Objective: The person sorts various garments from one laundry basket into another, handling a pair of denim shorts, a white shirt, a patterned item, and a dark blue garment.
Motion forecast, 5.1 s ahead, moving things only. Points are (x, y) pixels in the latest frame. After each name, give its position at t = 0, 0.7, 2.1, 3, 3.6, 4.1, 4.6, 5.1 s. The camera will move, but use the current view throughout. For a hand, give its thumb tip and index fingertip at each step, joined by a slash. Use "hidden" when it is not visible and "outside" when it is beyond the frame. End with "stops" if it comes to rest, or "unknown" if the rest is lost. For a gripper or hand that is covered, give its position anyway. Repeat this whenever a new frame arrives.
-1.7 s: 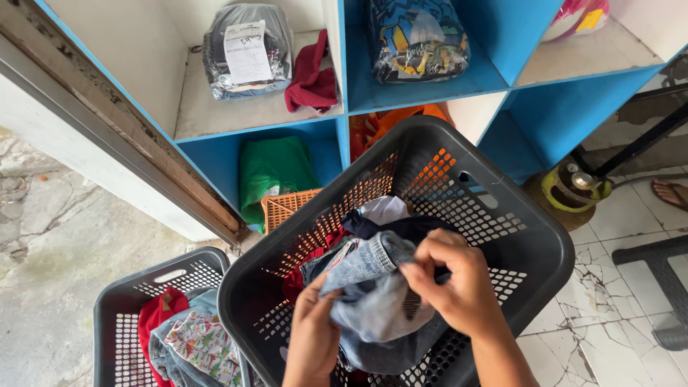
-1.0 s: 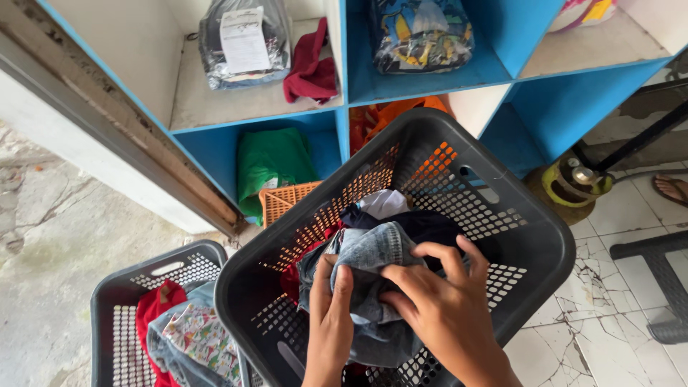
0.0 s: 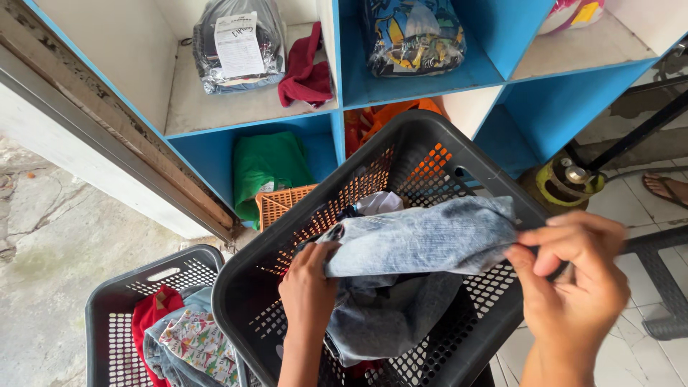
light blue denim jeans: (396, 269) (371, 281) (367, 298) (364, 303) (375, 309) (383, 308) (385, 300) (379, 304)
left hand: (329, 275)/(335, 245) (362, 282)/(366, 278) (347, 302)/(335, 292) (318, 298)/(308, 297) (336, 309)/(326, 308) (348, 289)/(349, 295) (343, 262)/(360, 268) (317, 256)/(345, 257)
right hand: (506, 248)/(539, 267) (388, 278)/(412, 248) (397, 334)/(386, 260) (409, 253)/(418, 238) (412, 263)/(420, 266) (407, 259)/(413, 261) (425, 273)/(434, 269) (417, 269)/(425, 279)

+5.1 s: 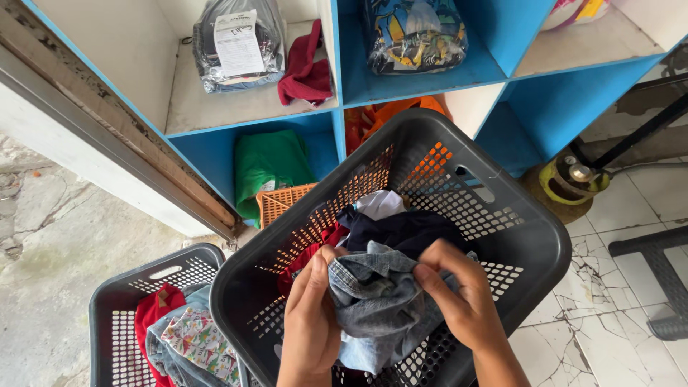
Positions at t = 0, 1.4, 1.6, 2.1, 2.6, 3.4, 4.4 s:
light blue denim jeans: (378, 304) (359, 312) (348, 306) (351, 315) (367, 323) (379, 303) (381, 296)
left hand: (315, 257)/(343, 257) (322, 296)/(311, 291) (263, 284)/(261, 276) (307, 274)/(306, 268) (350, 272)/(341, 248) (425, 344)/(357, 226) (375, 289)/(370, 254)
right hand: (416, 268)/(425, 278) (385, 282)/(366, 272) (396, 254)/(397, 273) (364, 299)/(362, 282) (371, 292)/(379, 277) (385, 289)/(377, 265) (404, 284)/(393, 244)

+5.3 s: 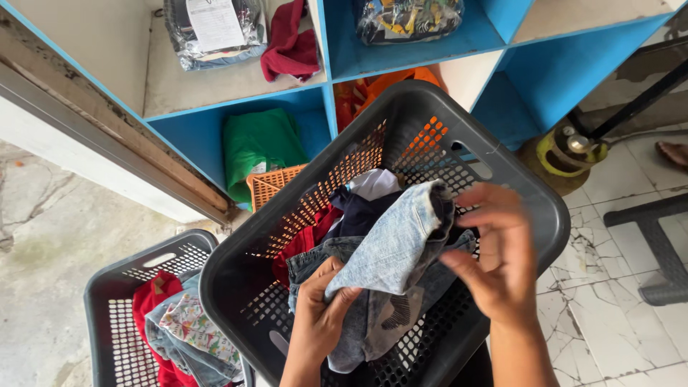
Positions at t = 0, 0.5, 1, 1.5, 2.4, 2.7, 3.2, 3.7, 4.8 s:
light blue denim jeans: (382, 274) (369, 283) (372, 256) (316, 242) (387, 243) (299, 271) (431, 325) (349, 278) (339, 229)
left hand: (364, 284)/(362, 287) (356, 280)/(351, 284) (329, 255)/(324, 276) (299, 249)/(269, 208) (345, 288)/(322, 254) (359, 271)/(320, 215) (350, 241)/(331, 188) (292, 158)/(296, 117) (220, 217)/(211, 175)
right hand: (441, 254)/(462, 217) (406, 268)/(410, 260) (488, 203)/(508, 199) (361, 288)/(369, 287) (462, 195)/(522, 139) (363, 346)/(373, 263) (532, 220)/(547, 172) outside/(401, 307) (436, 164)/(444, 134)

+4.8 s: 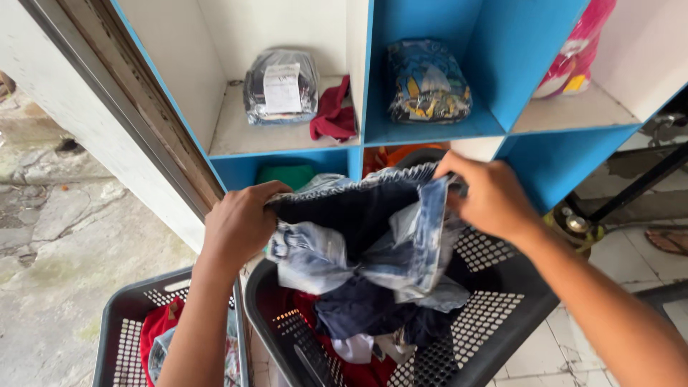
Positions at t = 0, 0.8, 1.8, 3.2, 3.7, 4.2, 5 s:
light blue denim jeans: (365, 236) (419, 196) (499, 178) (391, 271) (347, 301) (120, 360) (194, 324)
left hand: (284, 219)/(282, 192) (355, 137)/(326, 119) (436, 307)/(390, 232) (385, 321)/(330, 280) (352, 337)/(303, 293) (260, 286)/(229, 266) (242, 305)/(226, 299)
right hand: (435, 198)/(441, 178) (505, 89)/(506, 87) (596, 117)/(669, 69) (407, 254)/(428, 219) (372, 294)/(384, 270) (358, 314)/(363, 288) (388, 305)/(385, 256)

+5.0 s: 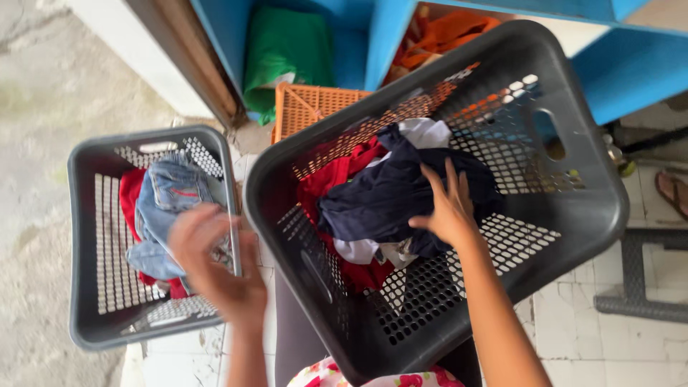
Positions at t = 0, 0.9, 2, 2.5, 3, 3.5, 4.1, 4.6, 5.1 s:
dark navy garment: (398, 196) (418, 258) (390, 269) (388, 263) (667, 248) (592, 213) (541, 219) (585, 190) (550, 224)
white shirt: (424, 133) (407, 176) (528, 133) (670, 373) stops
white patterned garment: (396, 253) (396, 253) (396, 253) (396, 253) (434, 244) (436, 252) stops
left hand: (252, 227)/(231, 221) (369, 248)/(373, 228) (367, 239)/(342, 191) (360, 312)/(354, 286) (453, 307)/(433, 227) (408, 296)/(408, 276) (511, 121)/(505, 84) (486, 256)/(478, 200) (437, 171)/(413, 178)
right hand: (414, 225)/(425, 171) (421, 185)/(450, 173) (435, 267)/(440, 248) (447, 254)/(454, 238) outside outside (537, 257)/(547, 173) outside/(684, 109) (586, 136)/(645, 105)

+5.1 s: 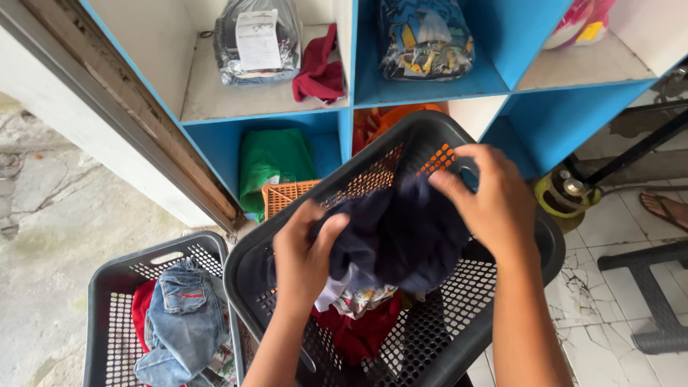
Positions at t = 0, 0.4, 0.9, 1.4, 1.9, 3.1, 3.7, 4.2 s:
dark navy garment: (392, 236) (405, 282) (404, 241) (443, 246) (369, 256) (331, 230) stops
large black laundry basket: (396, 258) (396, 258) (396, 258) (396, 258) (396, 258) (344, 229) (344, 197) (342, 191)
left hand: (344, 221)/(331, 230) (373, 222)/(363, 228) (311, 202)/(314, 203) (388, 238)/(390, 204) (336, 198)/(350, 185) (234, 239)/(224, 217) (244, 181)/(223, 151) (363, 279)/(347, 264)
right hand: (433, 178)/(460, 151) (390, 223)/(394, 216) (477, 162)/(481, 165) (525, 150)/(502, 143) (374, 249)/(392, 186) (410, 288)/(415, 263) (375, 235)/(382, 236) (374, 241)/(382, 241)

